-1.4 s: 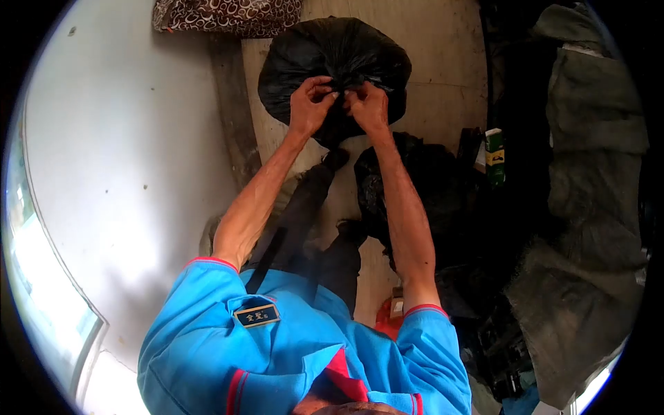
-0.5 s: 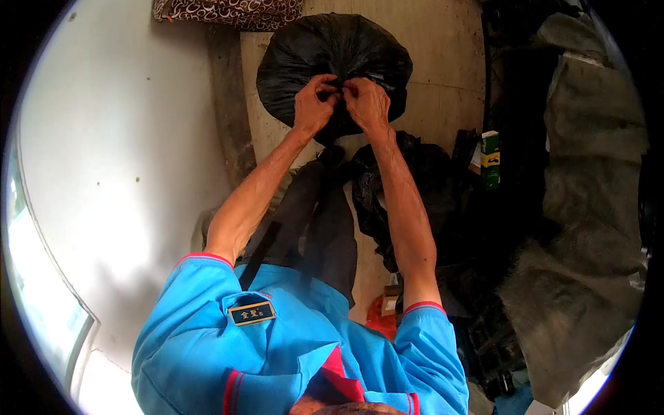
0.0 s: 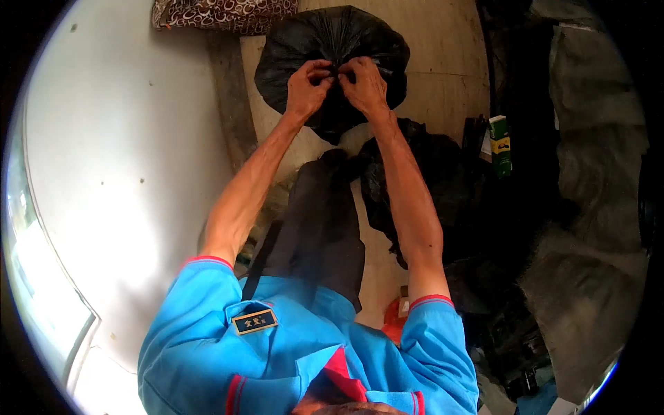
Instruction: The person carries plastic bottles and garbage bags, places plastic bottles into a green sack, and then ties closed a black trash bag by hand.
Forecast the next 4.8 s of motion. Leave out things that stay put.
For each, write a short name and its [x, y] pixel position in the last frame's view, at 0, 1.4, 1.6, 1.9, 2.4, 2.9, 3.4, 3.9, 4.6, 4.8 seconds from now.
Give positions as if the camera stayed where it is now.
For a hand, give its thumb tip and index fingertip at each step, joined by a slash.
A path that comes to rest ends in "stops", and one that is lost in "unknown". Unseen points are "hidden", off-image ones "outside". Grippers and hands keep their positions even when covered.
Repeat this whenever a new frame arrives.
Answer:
full black trash bag: [332, 67] [345, 48] [354, 41] [385, 10] [396, 26] [391, 35] [383, 27] [368, 44] [364, 54] [363, 53]
left hand: [331, 79]/[328, 62] [320, 54]/[332, 55] [335, 38]/[347, 39] outside/[398, 1] [393, 16]/[398, 27] [400, 22]/[402, 30] [411, 40]/[417, 37] [402, 38]/[408, 36] [385, 35]/[397, 41] [384, 37]/[398, 42]
right hand: [343, 78]/[344, 68] [317, 76]/[329, 74] [336, 62]/[340, 63] [384, 24]/[389, 24] [395, 38]/[408, 45] [418, 41]/[418, 43] [430, 34]/[428, 40] [414, 35]/[413, 42] [383, 62]/[384, 52] [392, 57]/[396, 53]

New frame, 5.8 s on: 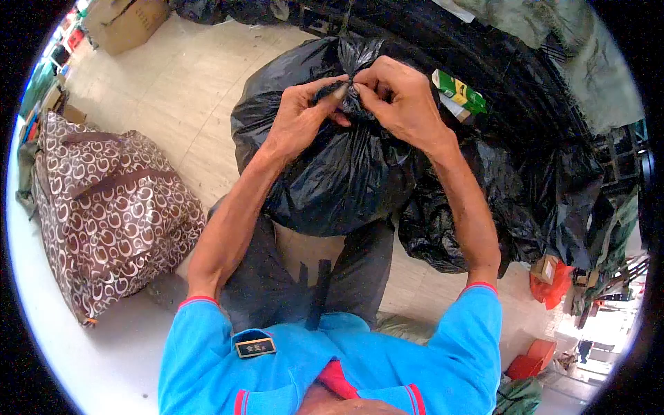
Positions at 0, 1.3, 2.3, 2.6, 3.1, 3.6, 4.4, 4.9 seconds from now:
left hand: [344, 91]/[351, 84] [359, 103]/[364, 93] [359, 111]/[366, 105] [358, 115]/[365, 108] [362, 115]/[367, 107] [362, 124]/[367, 113] [356, 123]/[363, 113] [360, 119]/[369, 110]
right hand: [359, 89]/[363, 83] [380, 98]/[382, 92] [382, 110]/[384, 105] [381, 112]/[383, 107] [382, 111]/[384, 106] [385, 117]/[385, 115] [380, 119]/[380, 112] [384, 115]/[387, 110]

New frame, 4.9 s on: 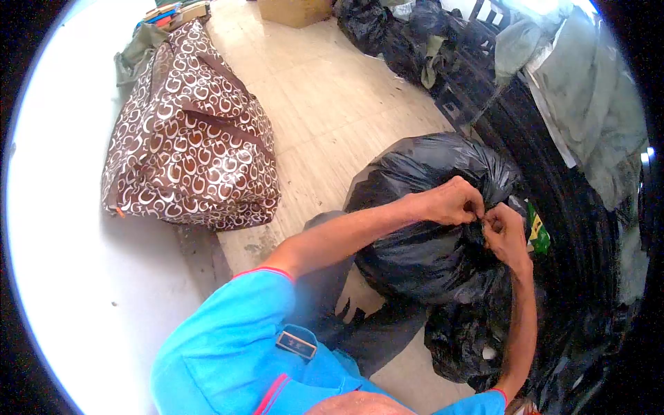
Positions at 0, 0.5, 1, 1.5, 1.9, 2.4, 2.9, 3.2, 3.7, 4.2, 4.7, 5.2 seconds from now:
full black trash bag: [434, 218] [434, 216] [433, 216] [434, 218] [437, 232] [437, 221] [445, 219] stops
left hand: [471, 218]/[479, 214] [471, 217]/[479, 213] [471, 217]/[480, 216] [473, 220]/[480, 217] [480, 235]/[487, 229] [459, 212]/[465, 208] [465, 216]/[472, 213] [465, 219]/[473, 217] [474, 216]/[482, 208] [472, 215]/[480, 208] [475, 211]/[487, 197] [478, 221]/[488, 198]
right hand: [485, 223]/[489, 220] [486, 224]/[490, 221] [490, 223]/[494, 220] [491, 223]/[495, 223] [492, 236]/[497, 234] [476, 219]/[479, 215] [481, 224]/[485, 220] [485, 219]/[487, 217] [487, 219]/[493, 218] [482, 221]/[488, 220] [481, 223]/[489, 220] [481, 226]/[489, 218]

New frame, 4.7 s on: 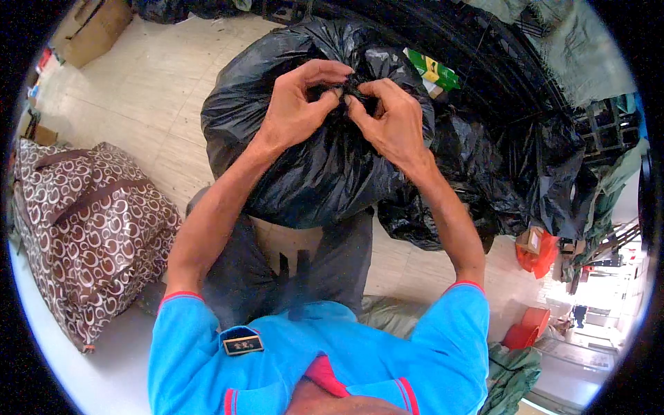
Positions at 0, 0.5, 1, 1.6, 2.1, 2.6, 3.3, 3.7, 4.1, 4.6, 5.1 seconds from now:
left hand: [339, 92]/[345, 70] [346, 101]/[346, 71] [335, 90]/[331, 72] [336, 93]/[337, 73] [336, 92]/[339, 73] [338, 92]/[344, 71] [345, 77]/[358, 69] [340, 75]/[355, 72] [344, 84]/[351, 77] stops
right hand: [353, 101]/[363, 92] [356, 104]/[359, 90] [359, 96]/[362, 86] [367, 86]/[366, 77] [357, 91]/[360, 85] [358, 93]/[363, 86] [372, 89]/[381, 80] [372, 90]/[379, 82] stops

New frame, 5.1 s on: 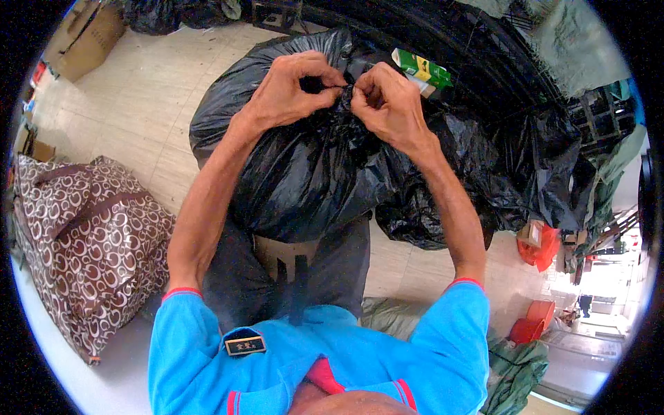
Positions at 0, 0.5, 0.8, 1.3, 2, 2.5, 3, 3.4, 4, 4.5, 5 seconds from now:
full black trash bag: [303, 135] [302, 135] [302, 135] [302, 136] [301, 135] [304, 137] [302, 135] [298, 134] [293, 132] [284, 136] [285, 138]
left hand: [330, 92]/[339, 84] [333, 92]/[345, 81] [335, 87]/[345, 78] [337, 93]/[345, 84] [333, 92]/[343, 83] [331, 97]/[343, 86] [329, 91]/[341, 80] [333, 94]/[340, 83] [337, 99]/[346, 88] [340, 98]/[343, 92] [342, 102]/[342, 94]

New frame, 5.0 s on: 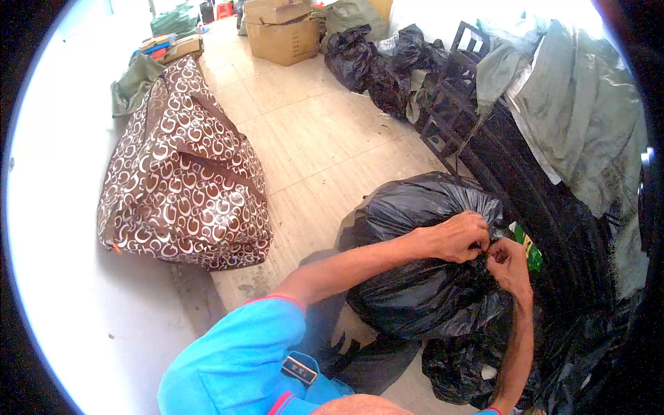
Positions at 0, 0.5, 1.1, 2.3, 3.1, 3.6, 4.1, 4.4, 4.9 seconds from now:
full black trash bag: [427, 255] [425, 254] [424, 255] [427, 255] [425, 255] [426, 255] [426, 256] [426, 255] [442, 258]

